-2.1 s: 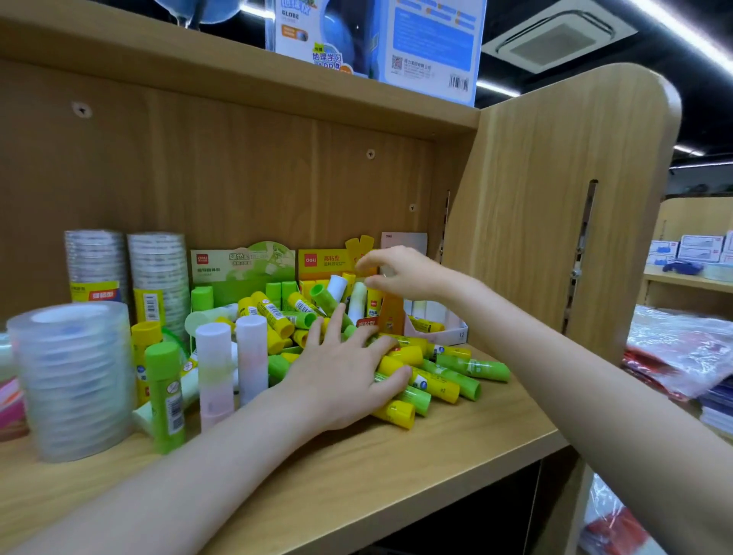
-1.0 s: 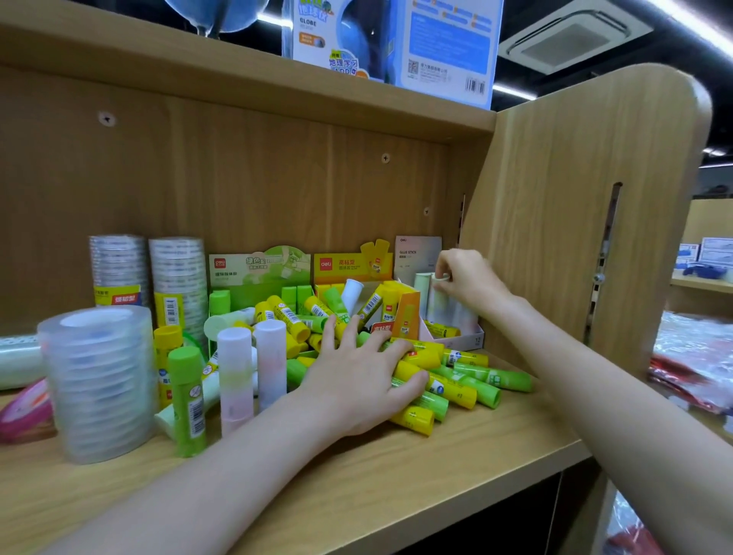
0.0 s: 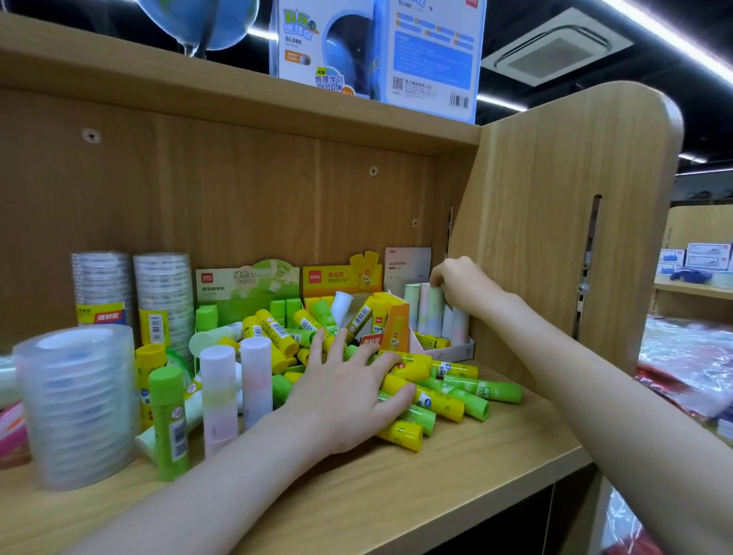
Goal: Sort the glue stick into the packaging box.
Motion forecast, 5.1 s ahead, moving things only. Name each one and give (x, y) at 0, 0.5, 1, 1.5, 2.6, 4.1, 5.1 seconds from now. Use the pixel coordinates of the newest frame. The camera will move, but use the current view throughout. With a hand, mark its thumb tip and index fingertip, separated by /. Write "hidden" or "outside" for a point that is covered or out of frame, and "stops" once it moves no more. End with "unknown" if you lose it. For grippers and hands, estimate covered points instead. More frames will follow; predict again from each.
pastel lavender glue stick: (340, 307) (340, 307) (423, 253) (435, 308) (447, 313) (442, 315) (439, 312)
right hand: (459, 277)/(433, 279) (351, 307)/(333, 289) (436, 230)/(435, 222) (435, 288)/(438, 284) (449, 290)/(445, 286) stops

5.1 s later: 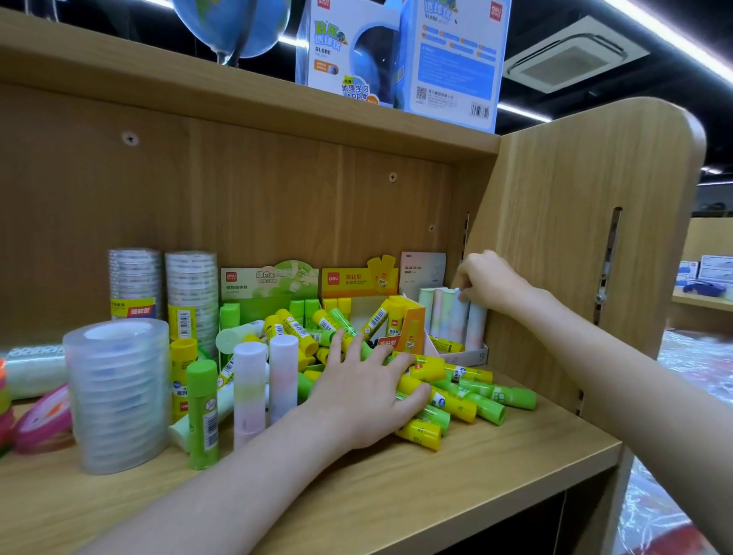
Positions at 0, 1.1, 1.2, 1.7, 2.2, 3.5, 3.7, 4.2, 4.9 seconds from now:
pastel lavender glue stick: (458, 317) (451, 335) (451, 335) (454, 338) (490, 372) (501, 378) stops
yellow glue stick: hidden hidden hidden hidden (444, 348) (408, 295) (447, 307) (395, 316) (393, 317)
right hand: (460, 293)/(462, 287) (468, 267)/(456, 272) (453, 277)/(442, 280) (452, 357)/(447, 352) (506, 372)/(500, 373) (413, 273)/(402, 272) (438, 291)/(426, 279) (381, 297)/(376, 293) (378, 294)/(379, 289)

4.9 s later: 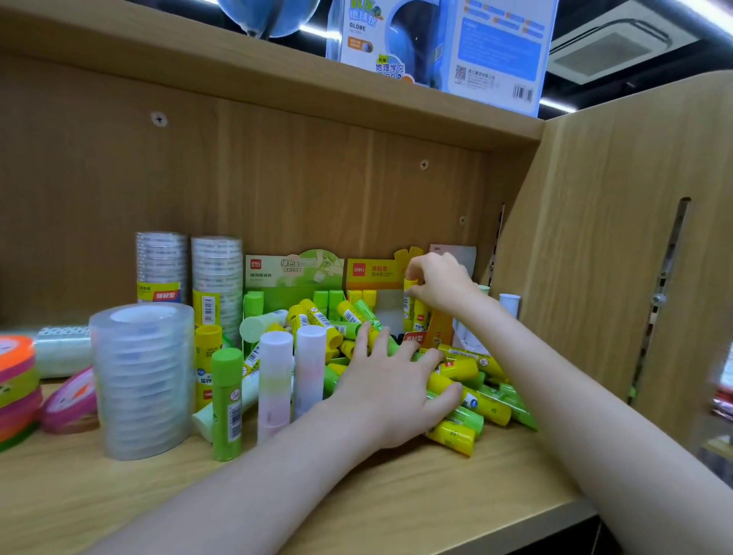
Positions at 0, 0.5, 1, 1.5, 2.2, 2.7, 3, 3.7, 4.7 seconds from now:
yellow glue stick: (409, 303) (428, 260) (406, 308) (405, 309) (410, 311) (410, 311) (410, 311) (410, 311) hidden
yellow glue stick: (464, 356) (464, 356) hidden hidden (474, 361) (416, 278) (390, 309) (397, 312) (397, 312)
yellow glue stick: hidden hidden hidden hidden hidden (456, 360) (456, 360) (456, 360) (410, 313)
left hand: (458, 385)/(440, 347) (444, 365)/(443, 343) (443, 366)/(437, 341) (442, 367)/(437, 341) (443, 361)/(440, 337) stops
right hand: (404, 287)/(405, 282) (413, 265)/(426, 250) (399, 293)/(409, 281) (400, 287)/(409, 288) (488, 381)/(485, 361) (424, 266)/(428, 251) (383, 297)/(388, 285) (457, 324)/(455, 323) (409, 291)/(407, 285)

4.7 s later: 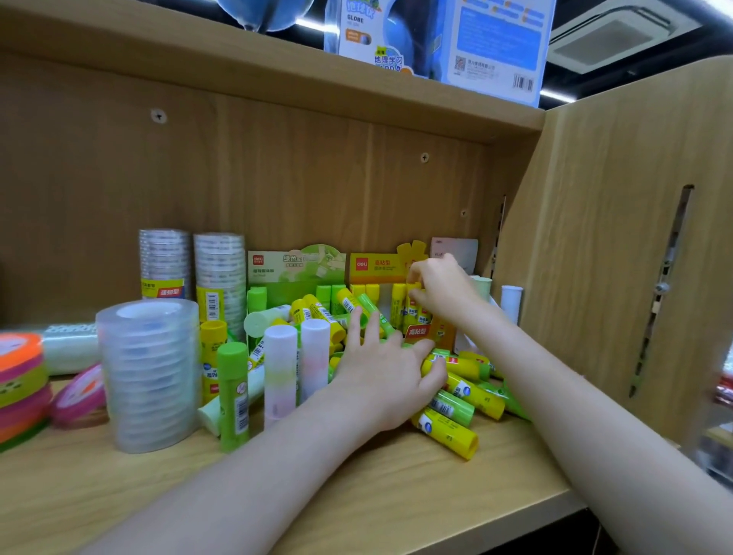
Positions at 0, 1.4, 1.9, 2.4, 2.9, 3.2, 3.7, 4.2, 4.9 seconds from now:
pastel lavender glue stick: (566, 376) (566, 376) (566, 376) (566, 376) (539, 312) (478, 295) (476, 299) (468, 304) (465, 306)
yellow glue stick: (462, 367) (465, 272) (428, 304) (429, 308) (429, 308) hidden hidden hidden hidden
left hand: (444, 351)/(434, 330) (422, 337)/(422, 324) stops
right hand: (411, 284)/(409, 278) (471, 260)/(472, 252) (428, 288)/(432, 288) (487, 291)/(470, 282) (539, 322)/(518, 275) (477, 283)/(475, 261) (470, 268)/(471, 264) (462, 300)/(456, 270) (483, 279)/(471, 278)

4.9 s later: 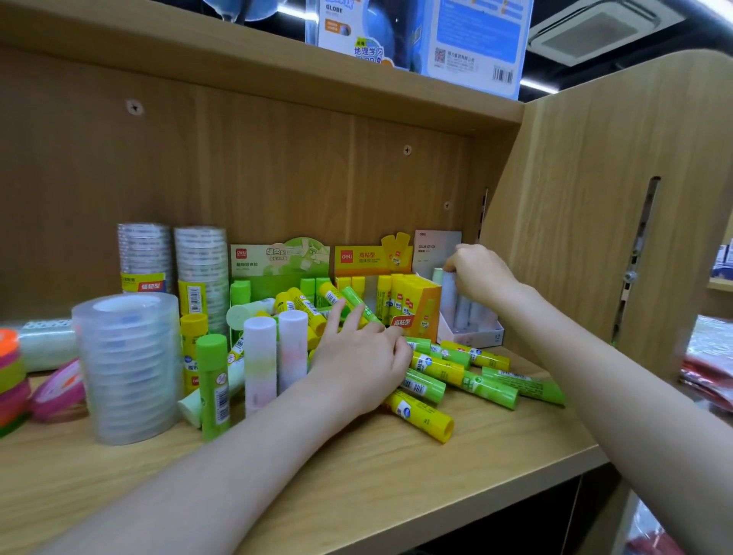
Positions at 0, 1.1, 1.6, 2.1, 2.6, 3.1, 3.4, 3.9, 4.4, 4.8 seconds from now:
yellow glue stick: (438, 368) (435, 368) (441, 274) (429, 246) (389, 294) (388, 299) (388, 299) hidden hidden hidden
yellow glue stick: (478, 356) (478, 356) (478, 356) (478, 356) (478, 356) (478, 356) (466, 351) (457, 272) (397, 283) (387, 301)
right hand: (466, 271)/(454, 270) (446, 377)/(442, 359) (460, 281)/(470, 279) (421, 259)/(437, 217) (386, 287)/(386, 272) (418, 272)/(405, 256) (479, 356)/(465, 342) (442, 282)/(460, 225) (388, 283)/(397, 260) (390, 286)/(398, 282)

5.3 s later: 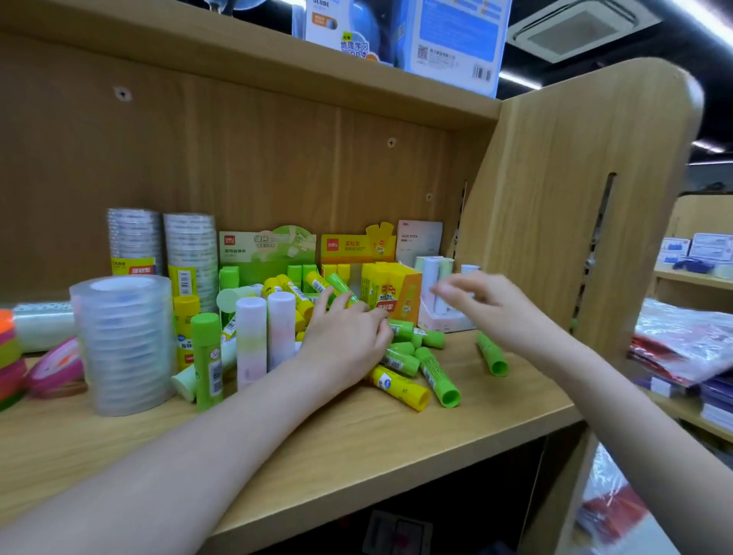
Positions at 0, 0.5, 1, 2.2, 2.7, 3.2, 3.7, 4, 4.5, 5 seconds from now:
yellow glue stick: (400, 388) (400, 388) (386, 380) (397, 275) (399, 258) (399, 278) hidden hidden hidden hidden
yellow glue stick: hidden hidden hidden hidden (377, 343) (377, 343) (379, 337) (373, 331) (407, 276) (367, 256)
bright green glue stick: (438, 378) (454, 379) hidden (440, 373) (440, 373) (440, 373) (440, 373) (440, 373) (440, 373) hidden
left hand: (386, 314)/(390, 306) (392, 350)/(393, 329) (351, 397)/(368, 348) (399, 363)/(379, 325) (399, 365)/(380, 326) (397, 364)/(368, 324) (401, 363)/(365, 306) (401, 364)/(364, 304) (396, 358)/(375, 303) (391, 359)/(371, 317)
right hand: (434, 285)/(423, 285) (429, 384)/(424, 359) (405, 384)/(397, 361) (391, 277)/(386, 257) (392, 254)/(408, 244) (386, 270)/(391, 271) (376, 323)/(379, 319) (366, 339)/(373, 333) (412, 262)/(424, 256) (353, 266)/(365, 253)

